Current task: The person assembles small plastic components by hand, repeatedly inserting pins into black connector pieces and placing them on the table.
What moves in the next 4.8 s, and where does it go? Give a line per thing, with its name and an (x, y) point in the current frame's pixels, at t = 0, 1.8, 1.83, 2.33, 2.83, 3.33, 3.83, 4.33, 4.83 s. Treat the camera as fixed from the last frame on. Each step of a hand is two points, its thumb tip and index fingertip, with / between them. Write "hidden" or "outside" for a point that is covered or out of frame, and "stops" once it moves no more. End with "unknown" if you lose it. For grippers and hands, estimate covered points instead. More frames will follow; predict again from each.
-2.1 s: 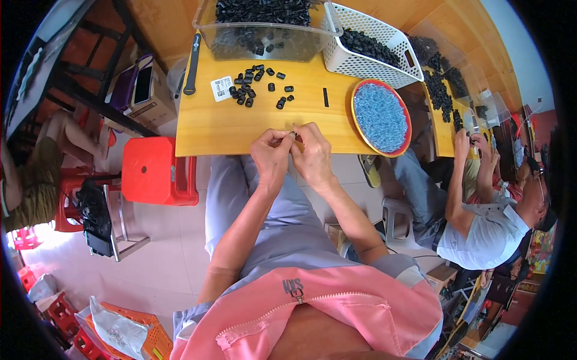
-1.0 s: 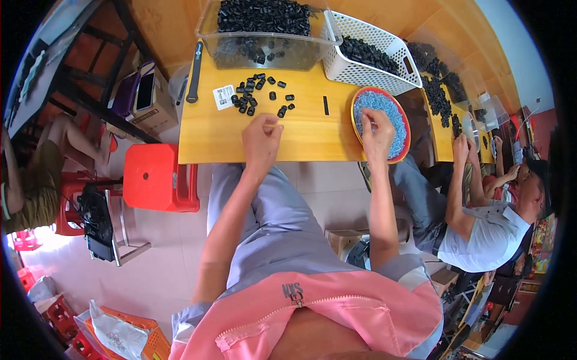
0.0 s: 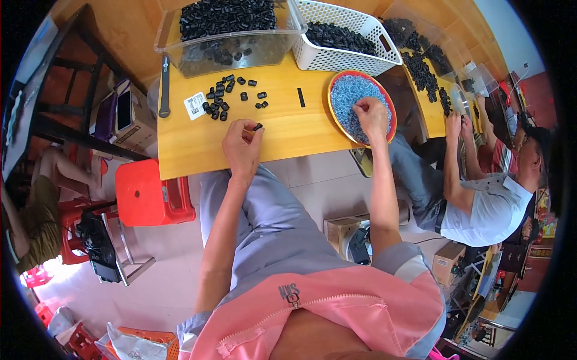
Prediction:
small black plastic cap: (265, 103) (265, 103) (265, 103) (267, 104) (275, 116) (266, 127) hidden hidden hidden
right hand: (358, 106)/(361, 105) (274, 135)/(272, 132) (273, 135)/(271, 132) (273, 106)/(271, 100) (278, 115)/(274, 113) (271, 126)/(269, 121) (276, 129)/(272, 124) (276, 127)/(274, 126) (269, 135)/(268, 122)

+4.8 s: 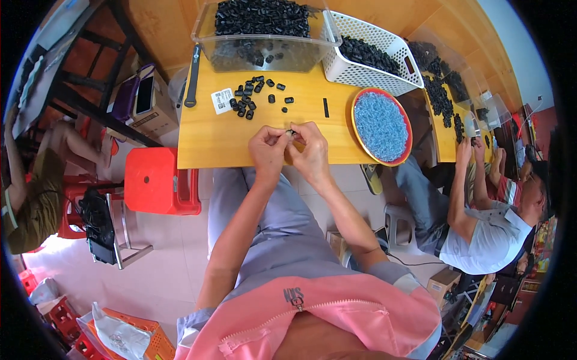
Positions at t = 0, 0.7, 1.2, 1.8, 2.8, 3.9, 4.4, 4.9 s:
black plastic connector: (288, 100) (288, 100) (288, 100) (297, 118) (291, 140) stops
tangle of small metal springs: hidden hidden hidden hidden hidden hidden (355, 104) (312, 121)
right hand: (292, 141)/(293, 128) (297, 137)/(297, 123) (333, 86)/(331, 75) (304, 121)/(303, 119) (384, 118)/(386, 115) (386, 119)/(387, 111) (354, 108)/(354, 100) (329, 127)/(328, 119)

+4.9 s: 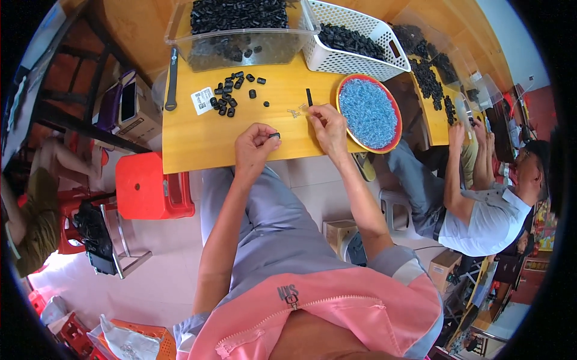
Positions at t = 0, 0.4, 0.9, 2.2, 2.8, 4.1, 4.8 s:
black plastic connector: (274, 135) (271, 132) (277, 139) (256, 149) (267, 151) (277, 154) (271, 149)
small black plastic cap: (266, 103) (266, 103) (266, 103) (283, 122) (273, 149) hidden hidden
left hand: (276, 138)/(274, 133) (274, 135)/(271, 129) (279, 143)/(275, 136) (256, 151)/(252, 146) (265, 155)/(261, 148) (275, 158)/(273, 154) (269, 152)/(267, 149)
right hand: (314, 118)/(312, 109) (312, 107)/(312, 104) (286, 140)/(286, 135) (285, 121)/(280, 117) (277, 148)/(272, 143) (284, 151)/(282, 150) (273, 157)/(273, 143)

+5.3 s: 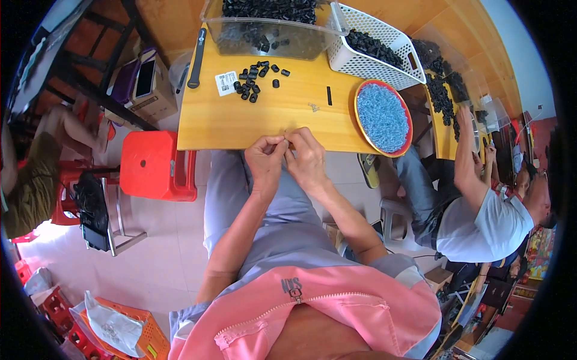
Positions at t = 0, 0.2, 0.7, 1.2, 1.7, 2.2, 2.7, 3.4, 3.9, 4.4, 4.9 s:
black plastic connector: (316, 103) (328, 89) hidden hidden hidden hidden hidden hidden hidden hidden hidden
left hand: (285, 140)/(283, 137) (282, 138)/(280, 133) (282, 141)/(281, 137) (295, 117)/(298, 105) (305, 107)/(307, 103) (303, 105)/(308, 108) (301, 108)/(305, 106) (302, 100)/(303, 103) (303, 107)/(305, 109) (304, 111)/(303, 105) (304, 114)/(305, 112)
right hand: (290, 145)/(289, 133) (332, 95)/(334, 81) (326, 109)/(328, 104) (318, 112)/(319, 111) (316, 104)/(313, 106) (313, 107)/(313, 106) (307, 113)/(308, 107) (321, 106)/(321, 106) (310, 111)/(310, 106) (307, 114)/(308, 110) (328, 110)/(331, 104)

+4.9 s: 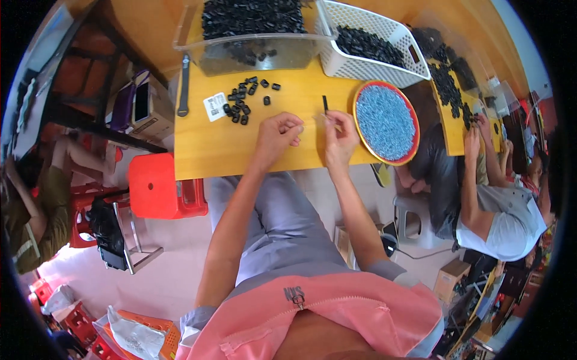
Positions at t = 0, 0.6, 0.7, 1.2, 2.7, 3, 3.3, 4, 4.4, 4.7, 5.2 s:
black plastic connector: (267, 101) (267, 100) (267, 100) (272, 118) (273, 133) (273, 132) (273, 132) (272, 135) (274, 135) (276, 135) (283, 137)
small black plastic cap: hidden hidden hidden hidden hidden hidden (262, 97) (296, 126) (282, 132) (283, 132) hidden
left hand: (301, 129)/(301, 126) (279, 110)/(272, 105) (271, 101)/(263, 95) (273, 122)/(271, 113) (279, 136)/(273, 130) (278, 137)/(272, 129) (277, 137)/(271, 129) (276, 138)/(273, 130) (277, 139)/(275, 130) (275, 138)/(275, 130) (283, 138)/(282, 134)
right hand: (326, 122)/(327, 116) (328, 127)/(331, 121) (328, 127)/(331, 121) (326, 127)/(330, 120) (257, 89)/(242, 85) (266, 98)/(254, 97) (269, 95)/(257, 91) (302, 129)/(297, 120) (287, 135)/(283, 128) (287, 133)/(284, 128) (292, 135)/(290, 134)

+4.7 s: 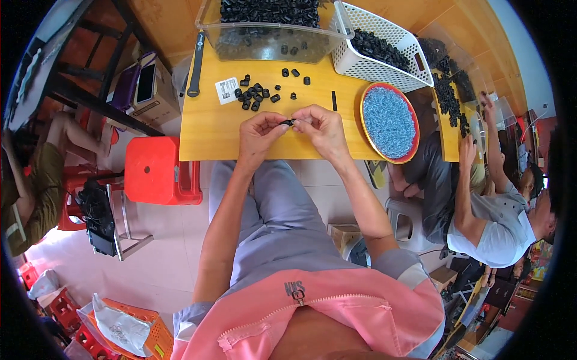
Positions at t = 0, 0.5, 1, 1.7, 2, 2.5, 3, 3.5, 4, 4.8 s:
black plastic connector: (287, 122) (294, 125) (298, 118) (332, 89) (382, 53) hidden hidden hidden hidden hidden
black plastic connector: (275, 98) (275, 98) (275, 98) (275, 98) (275, 98) (275, 98) (279, 100) (295, 124) (292, 125) (288, 120)
left hand: (285, 127)/(285, 119) (292, 127)/(292, 123) (294, 122)/(292, 121) (288, 123)/(288, 122) (288, 129)/(287, 127) (281, 121)/(279, 116) (279, 104)/(278, 99) (292, 128)/(293, 121) (291, 128)/(292, 121) (286, 123)/(287, 117)
right hand: (297, 123)/(294, 118) (302, 125)/(300, 123) (302, 128)/(300, 111) (336, 96)/(337, 81) (380, 63)/(380, 51) (327, 114)/(329, 111) (334, 115)/(335, 115) (305, 125)/(306, 120) (302, 124)/(303, 122) (304, 105)/(303, 101)

